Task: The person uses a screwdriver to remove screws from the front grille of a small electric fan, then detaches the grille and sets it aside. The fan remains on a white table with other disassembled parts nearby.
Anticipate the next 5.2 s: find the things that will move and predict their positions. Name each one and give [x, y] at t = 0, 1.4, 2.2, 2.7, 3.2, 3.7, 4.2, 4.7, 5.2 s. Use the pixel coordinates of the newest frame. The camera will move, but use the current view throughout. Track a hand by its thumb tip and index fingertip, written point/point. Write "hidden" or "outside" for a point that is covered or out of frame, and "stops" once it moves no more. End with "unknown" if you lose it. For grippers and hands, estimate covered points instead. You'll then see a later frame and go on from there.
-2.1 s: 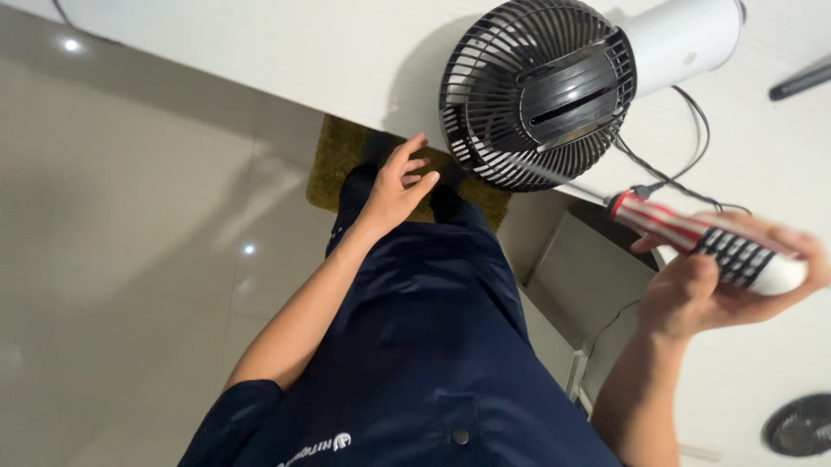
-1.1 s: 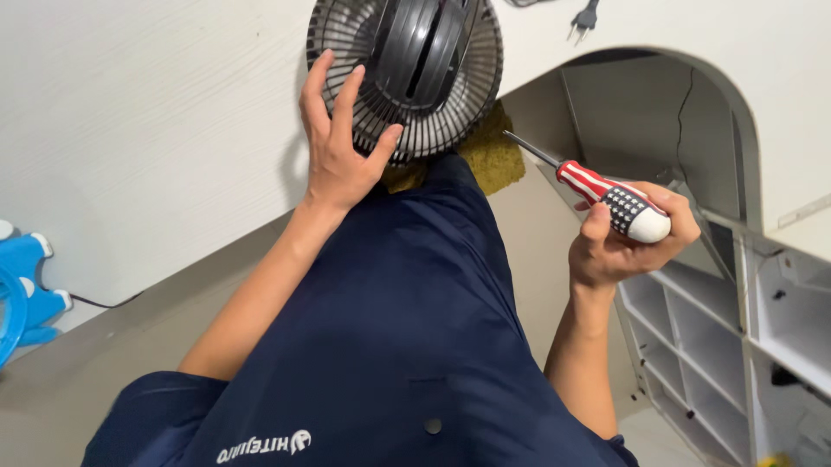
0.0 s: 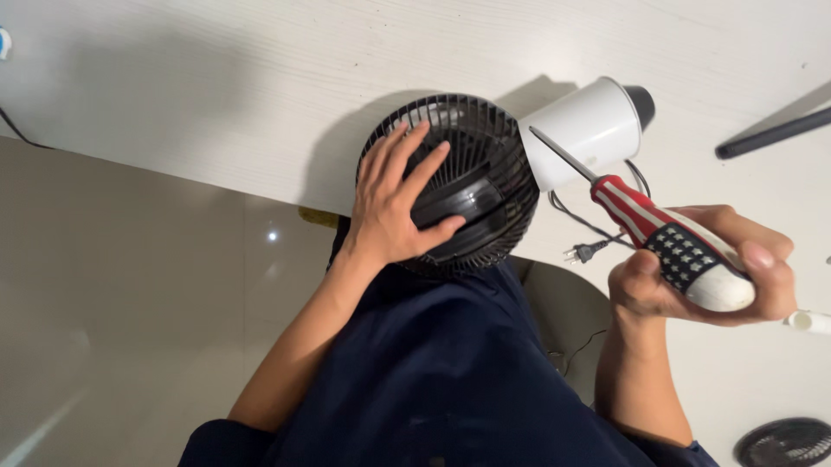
stars-and-stripes screwdriver: [636, 215] [597, 115] [544, 110] [795, 280] [657, 222] [545, 128] [541, 102] [533, 102] [522, 107]
black and white electric fan: [461, 179] [416, 149] [464, 182] [482, 173] [475, 181] [456, 158] stops
left hand: [460, 215]/[445, 144] [446, 204]/[379, 131] [434, 186]/[387, 127] [416, 176]/[383, 127] [470, 139]/[465, 97] [509, 91]/[523, 55] [523, 97]/[517, 84] [520, 92]/[528, 98] [516, 102]/[513, 107]
right hand: [636, 246]/[752, 243] [606, 148]/[657, 128] [535, 103]/[557, 89] outside [695, 245]/[752, 236] [563, 126]/[620, 105] [523, 113]/[569, 88] [504, 128]/[536, 110] [487, 129]/[506, 81]

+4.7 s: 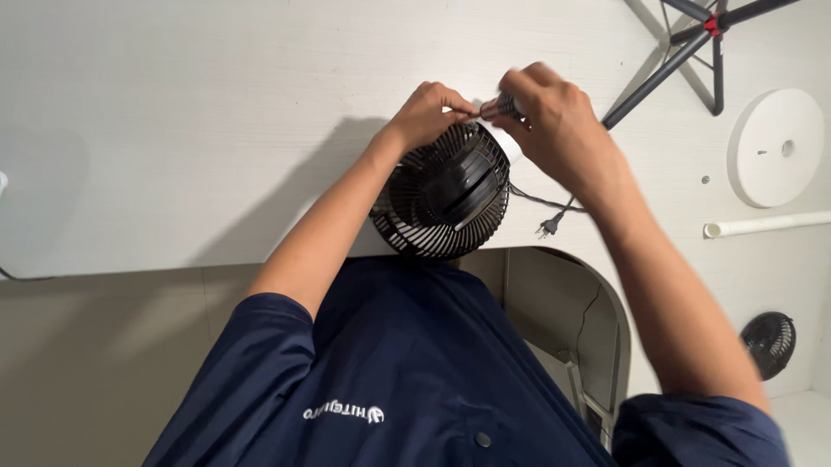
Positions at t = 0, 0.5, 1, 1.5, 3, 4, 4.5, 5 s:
stars-and-stripes screwdriver: [493, 110] [489, 114] [621, 162] [625, 250] [536, 129] [536, 124] [540, 108] [521, 100]
black and white electric fan: [444, 185] [444, 185] [444, 185] [444, 185] [444, 185] [444, 185] [442, 127] [444, 125]
left hand: [475, 116]/[481, 119] [476, 122]/[475, 127] [551, 154]/[563, 149] [574, 240]/[582, 224] [527, 142]/[519, 139] [507, 150]/[501, 129] [458, 159]/[437, 121] [455, 164]/[441, 121]
right hand: [492, 120]/[508, 102] [483, 123]/[485, 90] [643, 160]/[702, 160] [642, 260]/[685, 260] [557, 132]/[548, 111] [538, 133]/[533, 110] [529, 119]/[542, 93] [520, 108]/[523, 79]

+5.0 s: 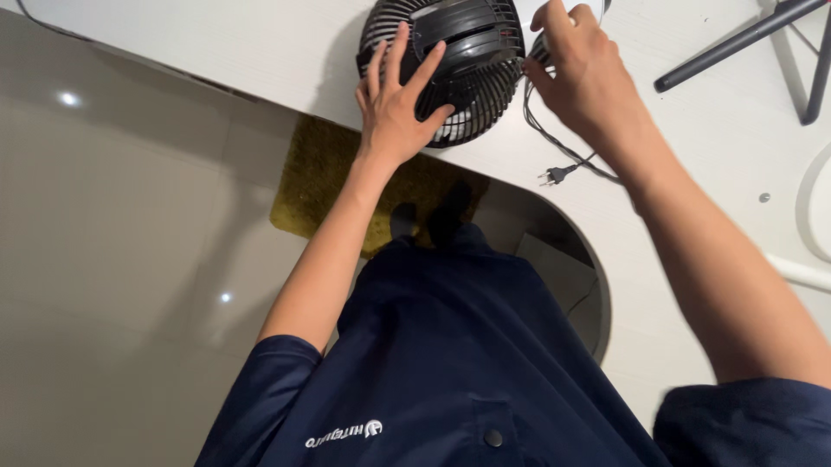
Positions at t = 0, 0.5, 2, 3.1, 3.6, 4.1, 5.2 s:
stars-and-stripes screwdriver: [536, 54] [593, 139] [474, 130] [475, 117] [474, 112] [479, 118] [454, 136]
black and white electric fan: [448, 58] [454, 69] [454, 69] [457, 45] [452, 56] [447, 68] [447, 68]
left hand: [449, 112]/[442, 52] [419, 114]/[413, 91] [471, 135]/[463, 131] [451, 131]/[468, 76] unknown
right hand: [533, 64]/[547, 26] [594, 133]/[629, 130] [477, 138]/[463, 120] [485, 123]/[488, 101] [478, 121]/[482, 97] [477, 132]/[478, 80] [465, 154]/[470, 124]

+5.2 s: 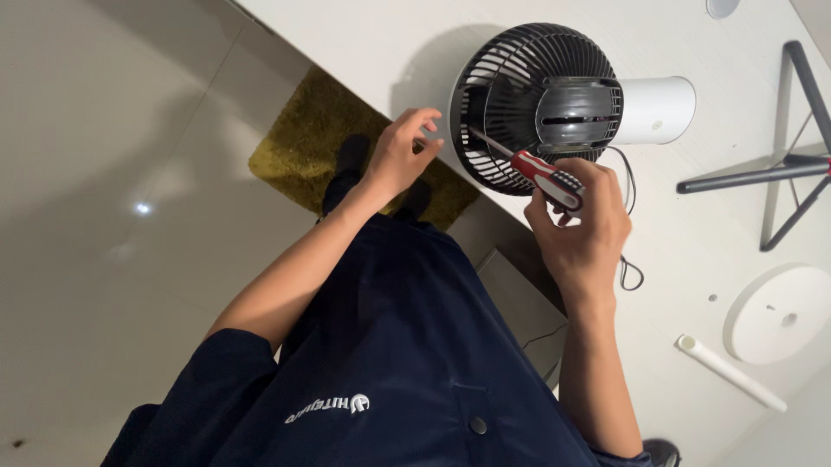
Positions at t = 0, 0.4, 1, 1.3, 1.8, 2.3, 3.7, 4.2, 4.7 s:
stars-and-stripes screwdriver: [535, 170] [505, 166] [473, 163] [468, 161] [494, 167] [565, 207] [566, 330] [590, 326] [596, 323]
black and white electric fan: [548, 110] [533, 112] [522, 121] [521, 125] [527, 131] [509, 125] stops
left hand: [441, 144]/[439, 116] [439, 154]/[449, 102] [437, 164]/[445, 111] [434, 161]/[443, 115] [431, 155]/[441, 110] [427, 148]/[442, 99] [569, 326]/[569, 315] [594, 305]/[592, 294] [623, 291]/[623, 284]
right hand: [537, 191]/[560, 165] [506, 182]/[523, 158] [477, 196]/[497, 163] [465, 183]/[491, 169] [490, 183]/[515, 171] [560, 243]/[600, 229] [561, 331]/[560, 328] [588, 325]/[591, 322] [594, 320]/[599, 318]

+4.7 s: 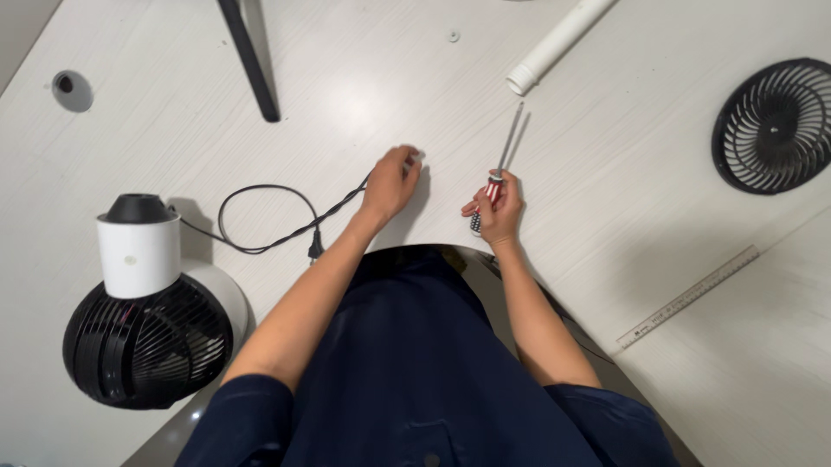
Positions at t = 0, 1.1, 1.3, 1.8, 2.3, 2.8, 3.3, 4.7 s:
stars-and-stripes screwdriver: [496, 182] [561, 149] [554, 148] [561, 164] [592, 191] [569, 190] [573, 190] [570, 164]
round black spiral fan grille: [775, 127] [775, 127] outside [629, 47] [536, 140] [508, 167] [499, 176] [487, 156]
left hand: [417, 167]/[415, 156] [563, 60]/[547, 71] [590, 51]/[567, 76] [523, 95]/[502, 100] [460, 164]/[445, 168] [493, 179]/[487, 165] [497, 181]/[505, 170] [472, 175]/[469, 164]
right hand: [482, 191]/[490, 172] [547, 148]/[561, 137] [541, 147]/[552, 138] [546, 166]/[561, 153] [579, 181]/[579, 178] [549, 177]/[556, 171] [554, 183]/[565, 173] [542, 159]/[554, 144]

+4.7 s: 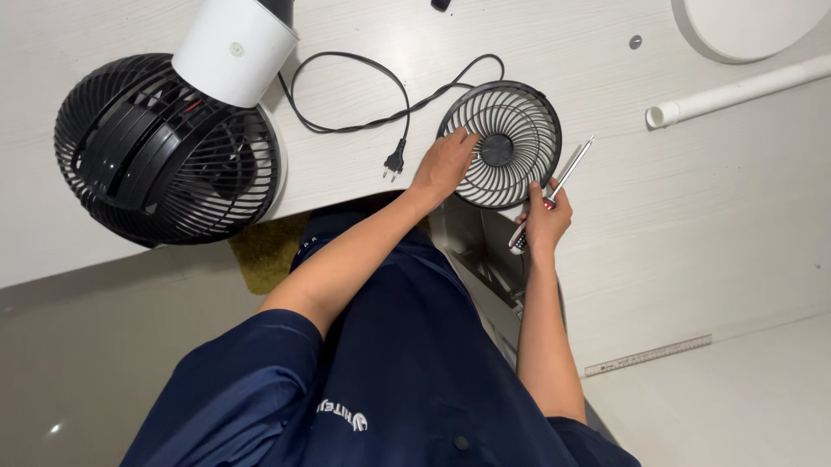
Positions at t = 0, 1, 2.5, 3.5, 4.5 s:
stars-and-stripes screwdriver: [551, 201] [562, 221] [205, 142] [64, 12] outside
black and white electric fan: [175, 140] [175, 140] outside outside outside
left hand: [472, 155]/[475, 143] [427, 154]/[425, 141] outside outside outside
right hand: [535, 182]/[546, 177] [553, 197]/[549, 209] [173, 143]/[196, 84] [53, 23]/outside outside

